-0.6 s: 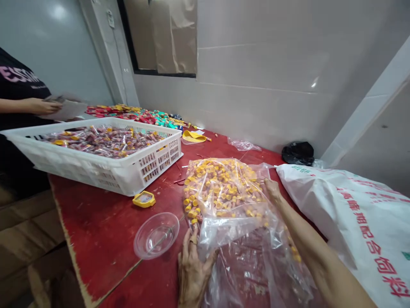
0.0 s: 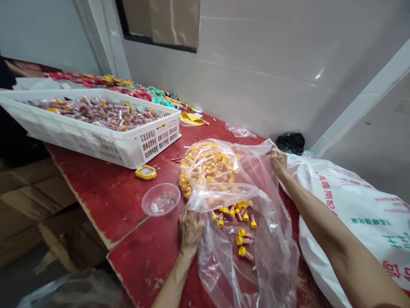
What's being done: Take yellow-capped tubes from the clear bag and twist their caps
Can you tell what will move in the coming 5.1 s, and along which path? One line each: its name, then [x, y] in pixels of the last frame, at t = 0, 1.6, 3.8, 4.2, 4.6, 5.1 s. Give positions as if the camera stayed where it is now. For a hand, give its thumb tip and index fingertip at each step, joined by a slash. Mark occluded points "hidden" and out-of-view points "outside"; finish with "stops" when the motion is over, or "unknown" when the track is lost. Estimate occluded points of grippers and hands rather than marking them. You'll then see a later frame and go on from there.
clear plastic bag of yellow-capped tubes: [236, 210] [237, 224] [258, 249] stops
white printed woven sack: [356, 222] [386, 268] hidden outside stops
left hand: [198, 210]/[198, 203] [242, 253]/[245, 249] outside/[241, 304] outside outside outside
right hand: [273, 145]/[266, 155] outside/[351, 299] unknown

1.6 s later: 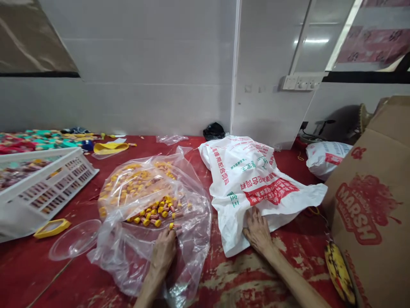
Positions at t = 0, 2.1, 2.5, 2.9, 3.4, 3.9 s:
clear plastic bag of yellow-capped tubes: [154, 218] [160, 225] stops
white printed woven sack: [253, 187] hidden [253, 203] stops
yellow-capped pink tube: hidden [157, 276] [207, 297] [238, 307] outside outside
left hand: [172, 236]/[178, 232] [162, 273]/[162, 267] [202, 297]/[199, 290] outside/[230, 302] outside/[242, 307] outside

